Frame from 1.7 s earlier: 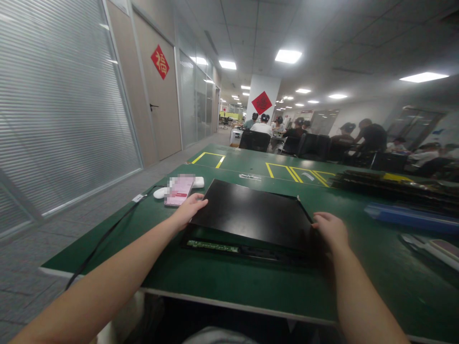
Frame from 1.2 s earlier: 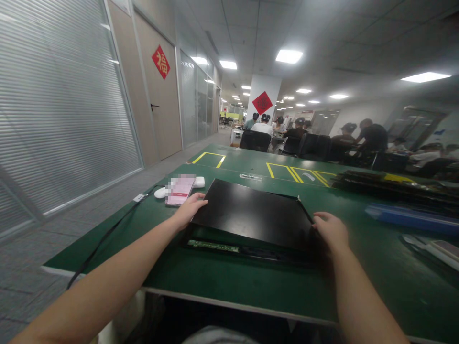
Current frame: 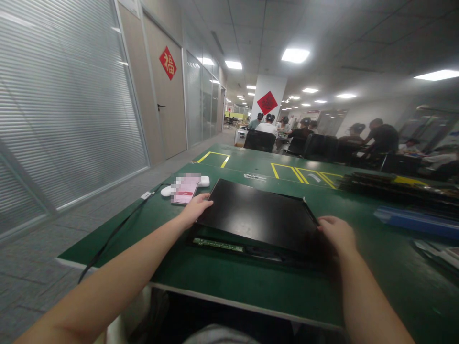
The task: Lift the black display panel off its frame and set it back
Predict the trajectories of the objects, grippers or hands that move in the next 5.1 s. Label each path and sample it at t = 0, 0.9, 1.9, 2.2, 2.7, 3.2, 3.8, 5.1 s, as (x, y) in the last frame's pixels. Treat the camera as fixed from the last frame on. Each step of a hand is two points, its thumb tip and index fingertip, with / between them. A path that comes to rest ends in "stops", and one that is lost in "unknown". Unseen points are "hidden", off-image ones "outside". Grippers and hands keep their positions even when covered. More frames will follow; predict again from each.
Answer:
left hand: (216, 203)/(217, 197) (217, 203)/(216, 196) (217, 204)/(220, 196) (213, 206)/(215, 200) (215, 208)/(215, 205) (215, 210)/(213, 205) stops

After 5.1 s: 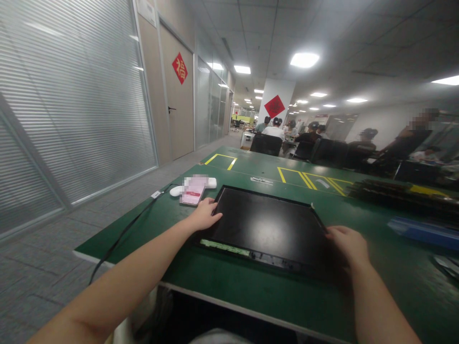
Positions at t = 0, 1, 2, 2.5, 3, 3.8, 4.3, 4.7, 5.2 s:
left hand: (222, 215)/(221, 210) (218, 242)/(232, 225) (216, 240)/(233, 226) (224, 219)/(227, 210) (214, 210)/(224, 207) (211, 212)/(225, 211) (211, 210)/(222, 204) (217, 208)/(224, 194) (218, 205)/(218, 194)
right hand: (332, 231)/(327, 231) (332, 231)/(327, 230) (319, 232)/(311, 231) (325, 229)/(320, 227) (326, 237)/(320, 233) (325, 239)/(320, 233) (327, 239)/(321, 234) stops

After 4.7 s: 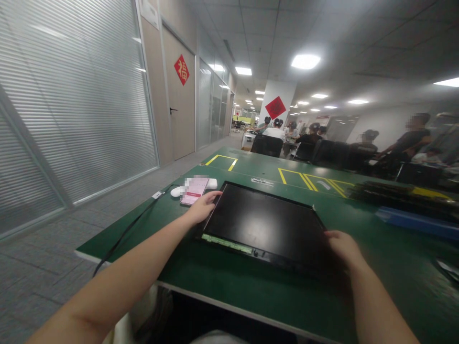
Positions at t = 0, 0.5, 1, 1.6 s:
left hand: (218, 209)/(224, 194) (219, 205)/(219, 195) (226, 210)/(225, 200) (227, 207)/(227, 193)

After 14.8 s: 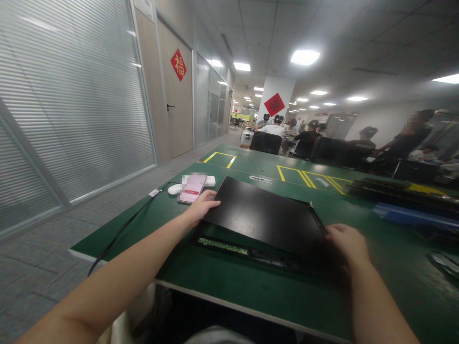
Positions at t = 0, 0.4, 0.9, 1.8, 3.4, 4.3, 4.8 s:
left hand: (223, 203)/(218, 197) (219, 204)/(217, 202) (212, 208)/(216, 209) (209, 206)/(215, 209) (220, 239)/(232, 220) (215, 238)/(234, 224) (220, 232)/(230, 219)
right hand: (330, 230)/(325, 231) (330, 229)/(326, 231) (329, 229)/(326, 231) (330, 229)/(327, 231) (315, 231)/(308, 224) (315, 232)/(308, 228) (318, 228)/(311, 225)

